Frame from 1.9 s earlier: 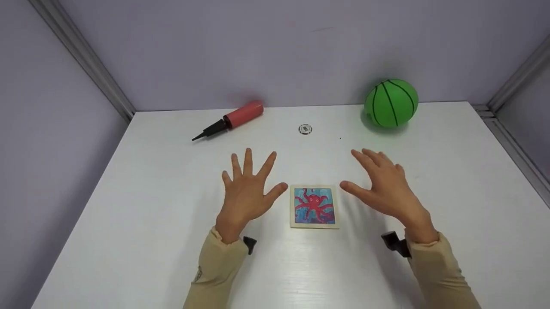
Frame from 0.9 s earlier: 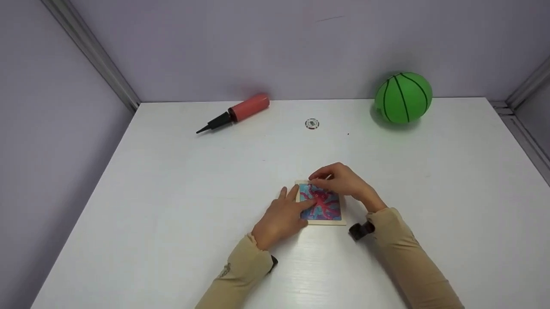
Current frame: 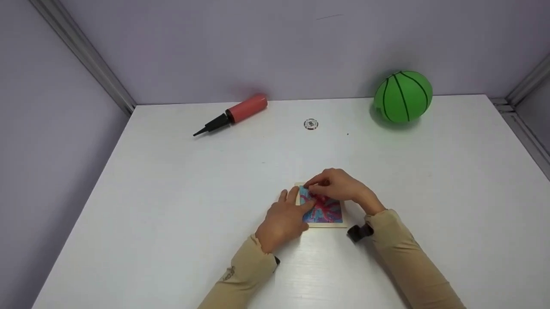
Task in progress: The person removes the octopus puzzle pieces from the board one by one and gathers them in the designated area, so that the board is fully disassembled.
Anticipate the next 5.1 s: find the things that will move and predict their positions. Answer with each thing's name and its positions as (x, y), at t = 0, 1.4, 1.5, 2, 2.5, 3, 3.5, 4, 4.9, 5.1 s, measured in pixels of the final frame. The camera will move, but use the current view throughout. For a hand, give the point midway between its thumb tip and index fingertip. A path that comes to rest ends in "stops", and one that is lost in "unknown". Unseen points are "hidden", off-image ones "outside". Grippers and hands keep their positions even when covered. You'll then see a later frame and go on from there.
blue corner puzzle piece with red tentacle tip: (305, 191) (315, 177) (321, 176) (353, 178) (359, 180) (359, 181) hidden hidden hidden hidden
right hand: (308, 187) (318, 173) (324, 171) (355, 172) (361, 175) (361, 175) (338, 174) (319, 176) (318, 181) (319, 183)

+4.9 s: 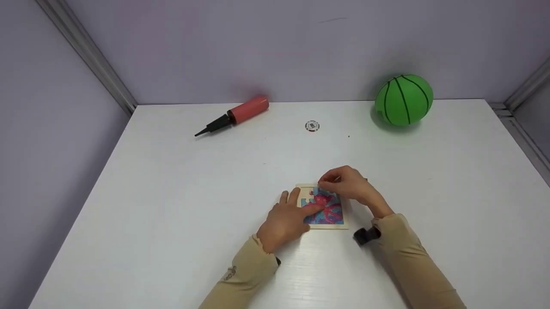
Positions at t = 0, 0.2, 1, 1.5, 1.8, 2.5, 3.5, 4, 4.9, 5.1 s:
blue edge puzzle piece with top of octopus head: (320, 192) (320, 192) (319, 192) (319, 191) (318, 189) (338, 180) (389, 182) stops
right hand: (320, 183) (320, 185) (320, 185) (321, 186) (320, 186) (341, 177) (392, 178) (393, 179) (378, 171) (359, 180)

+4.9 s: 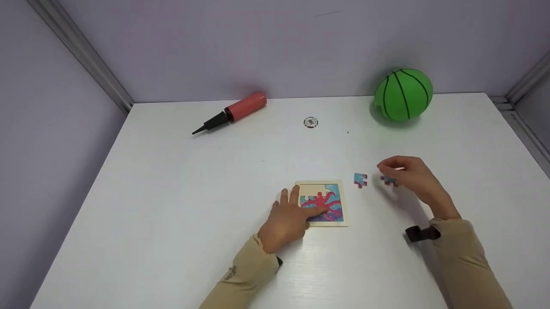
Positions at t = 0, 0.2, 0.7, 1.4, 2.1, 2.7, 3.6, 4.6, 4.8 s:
light blue corner puzzle piece with red patch: (333, 189) (333, 189) (332, 190) (331, 188) (330, 188) (330, 188) (345, 178) (404, 175) (414, 177)
right hand: (377, 167) (358, 176) (328, 182) (331, 183) (331, 184) (328, 187) (342, 173) (400, 170) (412, 173)

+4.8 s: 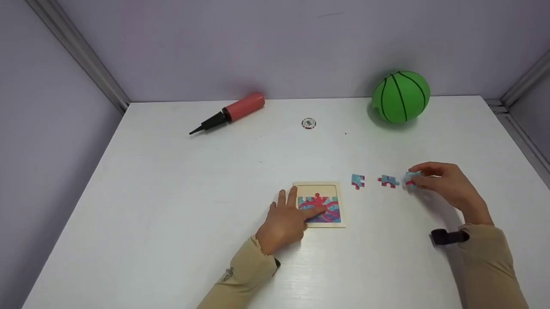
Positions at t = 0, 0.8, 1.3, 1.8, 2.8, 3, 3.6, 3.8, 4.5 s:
left hand: (314, 214) (314, 214) (314, 214) (314, 215) (313, 226) stops
right hand: (409, 174) (412, 179) (413, 179) (415, 174) (334, 169) (318, 180) (307, 189) (306, 190) (306, 194)

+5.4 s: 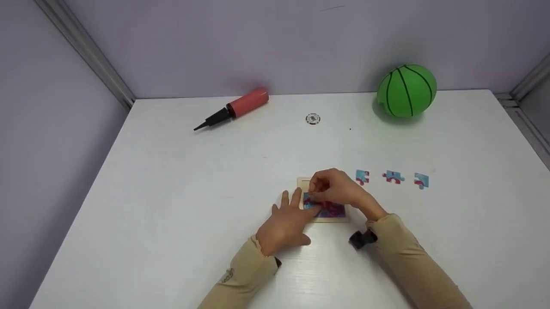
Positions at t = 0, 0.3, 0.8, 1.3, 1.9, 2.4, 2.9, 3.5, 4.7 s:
blue edge puzzle piece with red tentacles: (308, 197) (315, 185) (318, 188) (350, 188) (365, 194) stops
right hand: (312, 191) (317, 179) (322, 181) (350, 183) (366, 189) (366, 188) (366, 186) (351, 179) (319, 185)

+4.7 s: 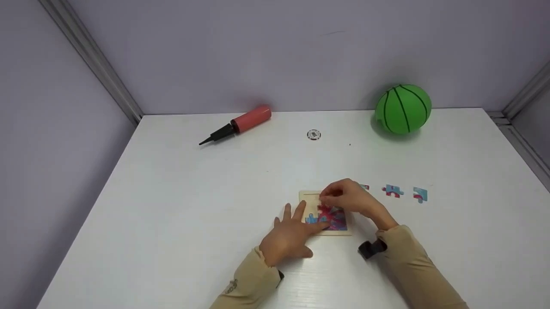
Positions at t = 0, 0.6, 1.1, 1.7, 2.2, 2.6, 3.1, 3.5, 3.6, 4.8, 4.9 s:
red octopus body puzzle piece: (325, 210) (325, 210) (325, 211) (324, 201) (329, 200) (357, 202) (385, 204) (395, 212) stops
right hand: (321, 198) (322, 201) (321, 201) (319, 191) (326, 191) (355, 193) (381, 196) (392, 202) stops

